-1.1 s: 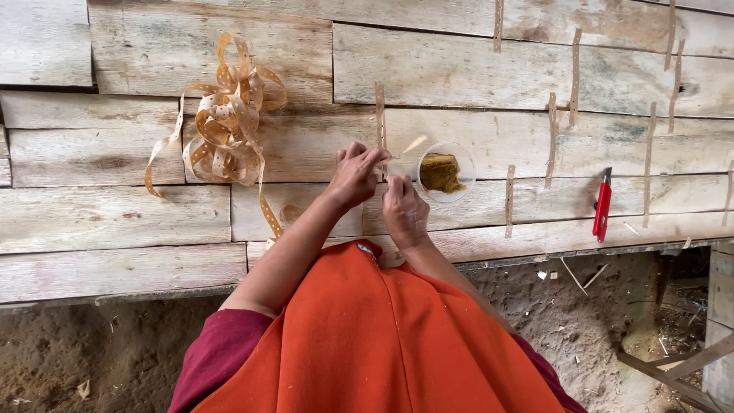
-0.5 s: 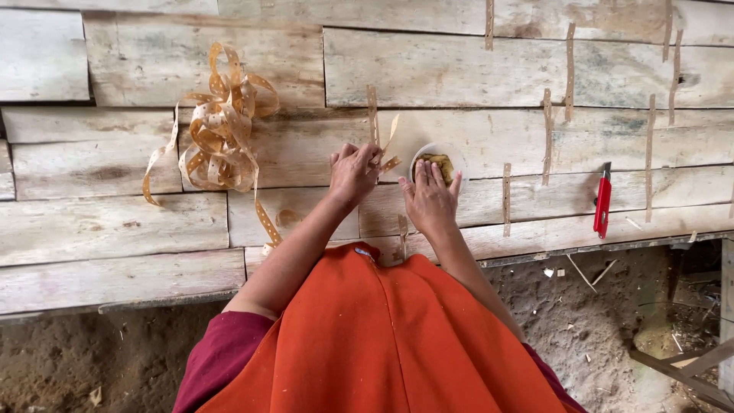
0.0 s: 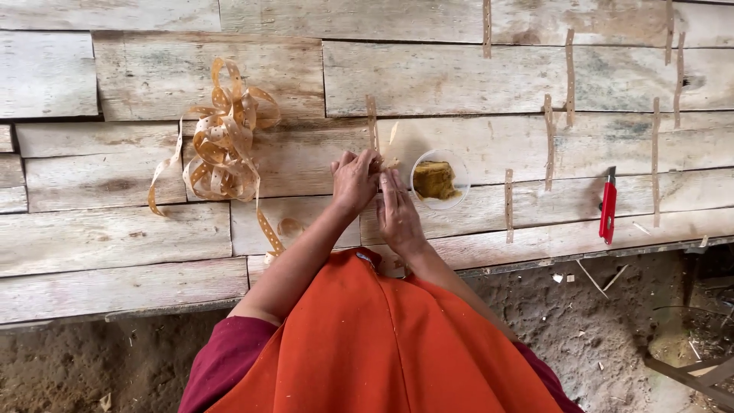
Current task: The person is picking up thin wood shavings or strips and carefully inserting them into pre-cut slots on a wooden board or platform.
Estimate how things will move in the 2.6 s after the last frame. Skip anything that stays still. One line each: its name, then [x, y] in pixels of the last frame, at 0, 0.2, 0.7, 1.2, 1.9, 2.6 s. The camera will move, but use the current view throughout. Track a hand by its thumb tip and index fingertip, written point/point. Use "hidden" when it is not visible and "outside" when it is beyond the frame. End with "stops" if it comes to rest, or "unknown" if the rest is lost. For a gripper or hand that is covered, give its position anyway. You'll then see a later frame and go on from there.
clear plastic cup with yellow sponge: [439, 179] [439, 179] [439, 179] [448, 175] [456, 169] [456, 169]
right hand: [378, 198]/[380, 173] [379, 200]/[385, 171] [409, 187]/[401, 173] [420, 188]/[420, 173] [379, 193]/[386, 161] [397, 178]/[400, 151]

